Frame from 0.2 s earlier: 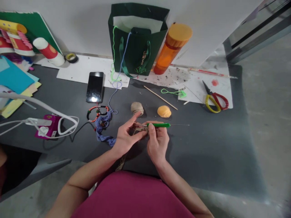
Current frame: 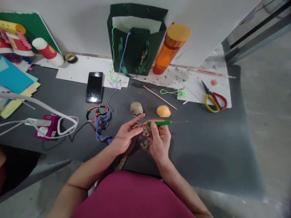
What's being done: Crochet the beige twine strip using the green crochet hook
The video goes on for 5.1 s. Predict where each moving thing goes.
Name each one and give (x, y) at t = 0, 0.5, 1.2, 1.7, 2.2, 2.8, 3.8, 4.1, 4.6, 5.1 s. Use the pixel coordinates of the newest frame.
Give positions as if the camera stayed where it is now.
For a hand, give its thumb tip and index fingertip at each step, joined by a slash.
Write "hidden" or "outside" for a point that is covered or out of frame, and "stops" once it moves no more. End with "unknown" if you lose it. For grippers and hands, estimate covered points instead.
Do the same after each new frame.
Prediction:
green crochet hook: (160, 124) (163, 120) (154, 139) (169, 127) (161, 129) (163, 132) (157, 125) (159, 125) (146, 118) (139, 110)
beige crocheted twine strip: (134, 140) (135, 138) (134, 138) (135, 139) (134, 140) (134, 139) (131, 143) (130, 142) (126, 139) (124, 126)
left hand: (145, 128)/(146, 115) (143, 130)/(145, 118) (142, 127)/(137, 107) (142, 129)/(142, 111) (143, 129)/(142, 113) (143, 130)/(141, 111) (144, 135)/(146, 116) (144, 130)/(143, 115) (137, 120)/(134, 106) (130, 114)/(124, 100)
right hand: (151, 122)/(148, 123) (155, 120)/(151, 123) (144, 130)/(140, 129) (159, 126)/(156, 125) (149, 128)/(146, 126) (151, 129)/(149, 127) (147, 124)/(145, 127) (148, 124)/(146, 126) (139, 127)/(138, 127) (151, 127)/(152, 129)

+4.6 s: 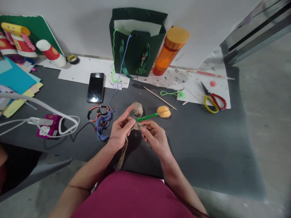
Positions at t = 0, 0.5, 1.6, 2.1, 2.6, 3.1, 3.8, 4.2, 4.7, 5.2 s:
green crochet hook: (146, 117) (140, 110) (135, 100) (138, 100) (143, 103) (141, 102) (145, 105) (162, 124) (166, 125) (168, 123)
beige crocheted twine strip: (127, 138) (125, 125) (128, 114) (130, 115) (133, 117) (133, 117) (133, 119) (136, 138) (135, 139) (137, 138)
left hand: (137, 119)/(134, 106) (131, 113)/(125, 100) (129, 104)/(123, 96) (129, 104)/(128, 97) (134, 107)/(133, 99) (133, 106)/(132, 98) (136, 108)/(135, 100) (150, 122)/(148, 110) (151, 126)/(149, 109) (151, 127)/(147, 108)
right hand: (140, 126)/(139, 126) (151, 126)/(153, 128) (160, 124)/(163, 119) (161, 122)/(158, 123) (155, 124)/(152, 126) (161, 123)/(158, 125) (158, 122)/(156, 120) (153, 125)/(149, 121) (155, 123)/(152, 123) (159, 122)/(158, 122)

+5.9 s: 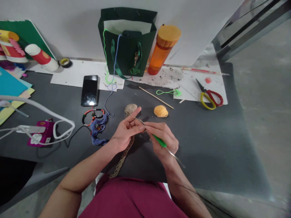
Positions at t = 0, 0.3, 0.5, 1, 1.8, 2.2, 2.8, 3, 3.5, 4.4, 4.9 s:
green crochet hook: (160, 140) (169, 132) (172, 126) (167, 129) (176, 130) (173, 124) (169, 129) (167, 131) (162, 140) (172, 124) (162, 141)
beige crocheted twine strip: (132, 141) (135, 139) (134, 138) (133, 142) (138, 139) (138, 139) (135, 142) (134, 143) (132, 149) (137, 139) (121, 165)
left hand: (146, 127)/(143, 108) (146, 128)/(146, 114) (145, 126)/(146, 113) (148, 129)/(146, 112) (147, 129)/(147, 111) (145, 128)/(150, 116) (148, 128)/(147, 114) (148, 129)/(143, 110) (148, 128)/(144, 112) (147, 130)/(148, 117) (150, 131)/(144, 112)
right hand: (148, 131)/(144, 130) (156, 129)/(154, 126) (161, 125)/(159, 124) (154, 128)/(152, 127) (163, 128)/(161, 126) (166, 124)/(161, 124) (156, 128)/(155, 126) (153, 128)/(151, 127) (148, 130)/(146, 129) (164, 123)/(159, 124) (149, 131)/(148, 129)

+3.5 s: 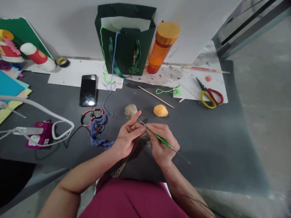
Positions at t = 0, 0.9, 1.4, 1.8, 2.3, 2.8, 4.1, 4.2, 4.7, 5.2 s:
green crochet hook: (162, 140) (172, 124) (163, 142) (169, 124) (163, 142) (173, 124) (174, 125) (171, 128) (165, 142) (174, 127)
beige crocheted twine strip: (132, 150) (136, 140) (121, 167) (134, 142) (131, 145) (134, 140) (138, 139) (139, 143) (135, 148) (137, 140)
left hand: (147, 128)/(143, 112) (147, 130)/(148, 117) (150, 132)/(143, 112) (147, 130)/(148, 116) (147, 129)/(143, 109) (147, 129)/(146, 114) (147, 129)/(147, 117) stops
right hand: (148, 130)/(146, 129) (164, 123)/(159, 124) (149, 131)/(148, 130) (160, 123)/(156, 125) (150, 134)/(147, 131) (164, 125)/(158, 125) (166, 126)/(161, 125) (160, 126)/(157, 127) (149, 132)/(148, 131) (164, 126)/(161, 125)

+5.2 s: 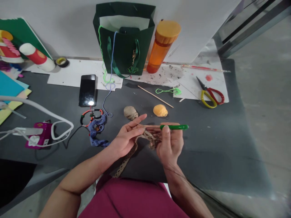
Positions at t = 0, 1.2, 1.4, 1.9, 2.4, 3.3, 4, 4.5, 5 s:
green crochet hook: (174, 127) (175, 128) (162, 141) (172, 123) (162, 144) (175, 125) (164, 143) (175, 128) (167, 133)
beige crocheted twine strip: (136, 140) (132, 142) (131, 144) (134, 140) (133, 145) (137, 140) (135, 147) (135, 141) (123, 163)
left hand: (146, 129)/(146, 116) (145, 127)/(142, 113) (146, 128)/(142, 111) (145, 129)/(146, 115) (147, 130)/(144, 113) (146, 131)/(149, 117) (146, 130)/(144, 112) (145, 130)/(146, 117) (150, 132)/(141, 110)
right hand: (164, 126)/(160, 126) (162, 127)/(157, 127) (149, 133)/(146, 131) (163, 123)/(159, 124) (149, 132)/(147, 131) (167, 124)/(163, 124) (148, 132)/(146, 132) (164, 126)/(161, 126) (152, 130)/(149, 129)

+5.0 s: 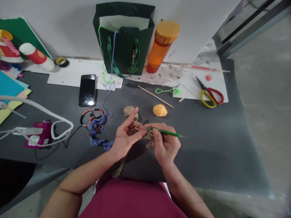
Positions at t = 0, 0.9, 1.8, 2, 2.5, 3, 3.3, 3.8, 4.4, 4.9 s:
green crochet hook: (166, 132) (174, 131) (165, 128) (162, 142) (175, 130) (167, 127) (159, 138) (170, 133) (168, 122) (158, 131)
beige crocheted twine strip: (122, 162) (129, 144) (132, 145) (129, 150) (132, 142) (134, 144) (132, 146) (134, 143) (137, 143) (139, 145)
left hand: (149, 132)/(140, 109) (144, 128)/(140, 109) (147, 131)/(145, 114) (146, 130)/(144, 113) (145, 128)/(143, 114) (147, 131)/(146, 117) (146, 130)/(143, 114) (146, 130)/(144, 115) (148, 134)/(152, 125) (145, 132)/(148, 119)
right hand: (151, 130)/(149, 128) (160, 128)/(156, 126) (153, 127)/(151, 127) (148, 131)/(145, 130) (163, 128)/(160, 127) (158, 126)/(155, 126) (148, 131)/(144, 129) (156, 130)/(154, 128) (162, 122)/(156, 124) (149, 133)/(147, 129)

